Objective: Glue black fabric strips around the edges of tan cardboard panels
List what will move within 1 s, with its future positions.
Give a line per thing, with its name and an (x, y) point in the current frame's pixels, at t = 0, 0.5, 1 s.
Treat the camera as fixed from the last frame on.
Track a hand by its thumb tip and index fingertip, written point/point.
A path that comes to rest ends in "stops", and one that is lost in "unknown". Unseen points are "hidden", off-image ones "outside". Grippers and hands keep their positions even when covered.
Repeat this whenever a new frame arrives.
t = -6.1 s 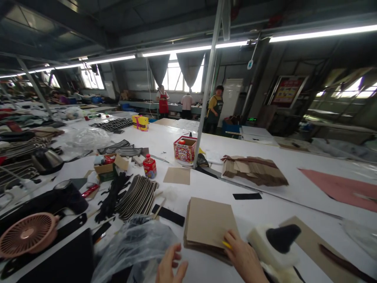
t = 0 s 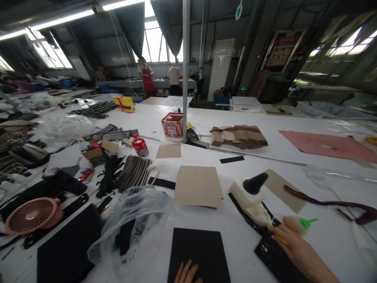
yellow-handled glue brush: (279, 237) (255, 206) (230, 175)

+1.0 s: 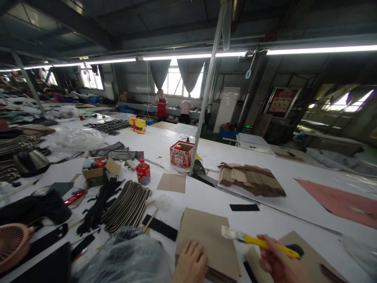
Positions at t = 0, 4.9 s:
yellow-handled glue brush: (256, 241) outside
tan cardboard sheet: (209, 242) outside
left hand: (211, 266)/(206, 258) outside
right hand: (258, 234)/(253, 234) outside

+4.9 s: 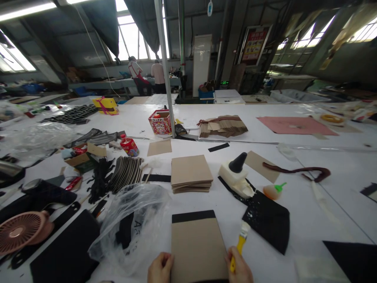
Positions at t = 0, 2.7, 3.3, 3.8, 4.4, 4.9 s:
yellow-handled glue brush: (239, 246) (231, 233) stops
tan cardboard sheet: (199, 250) (196, 238) stops
left hand: (174, 254)/(174, 263) (172, 240)/(174, 248) (171, 242)/(173, 248) unknown
right hand: (226, 255)/(228, 260) (225, 244)/(221, 245) (223, 244)/(221, 246) (226, 243)/(221, 243) stops

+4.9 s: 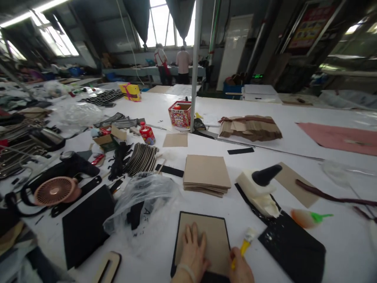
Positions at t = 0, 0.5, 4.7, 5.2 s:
yellow-handled glue brush: (243, 248) (214, 229) hidden hidden
right hand: (232, 256)/(228, 255) (217, 234)/(213, 229) unknown

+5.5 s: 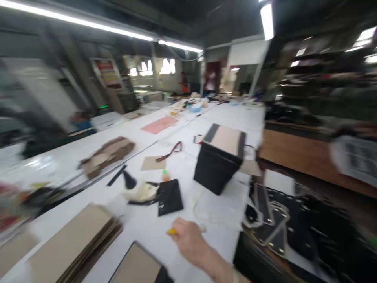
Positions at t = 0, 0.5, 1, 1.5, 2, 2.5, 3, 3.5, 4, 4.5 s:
yellow-handled glue brush: (177, 232) (136, 263) (144, 254) (137, 242) (137, 241) (137, 243) (136, 244) (142, 244) (134, 243) (137, 237)
black fabric panel with tan-backed flap: (140, 267) outside outside outside outside outside outside outside outside outside
right hand: (169, 235)/(175, 241) outside (139, 268)/(144, 267) (132, 249)/(136, 253) (133, 246)/(137, 250) (133, 247)/(137, 251) (133, 247)/(137, 249) (137, 250)/(124, 258) (131, 247)/(134, 241) (134, 249)/(135, 243)

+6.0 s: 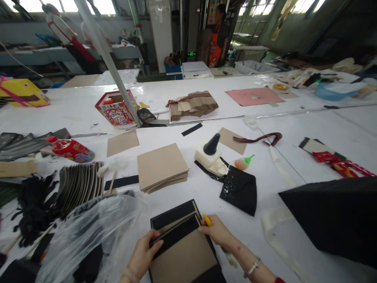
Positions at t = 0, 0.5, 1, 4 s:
yellow-handled glue brush: (209, 222) (202, 207) (201, 209) hidden
black fabric panel with tan-backed flap: (183, 248) (183, 230) (185, 248) hidden
black fabric sheet: (18, 272) (18, 272) (18, 272) outside
left hand: (162, 240)/(160, 242) (163, 220)/(164, 212) (165, 223)/(164, 215) outside
right hand: (201, 227)/(203, 226) (199, 209)/(199, 212) (198, 212)/(200, 214) unknown

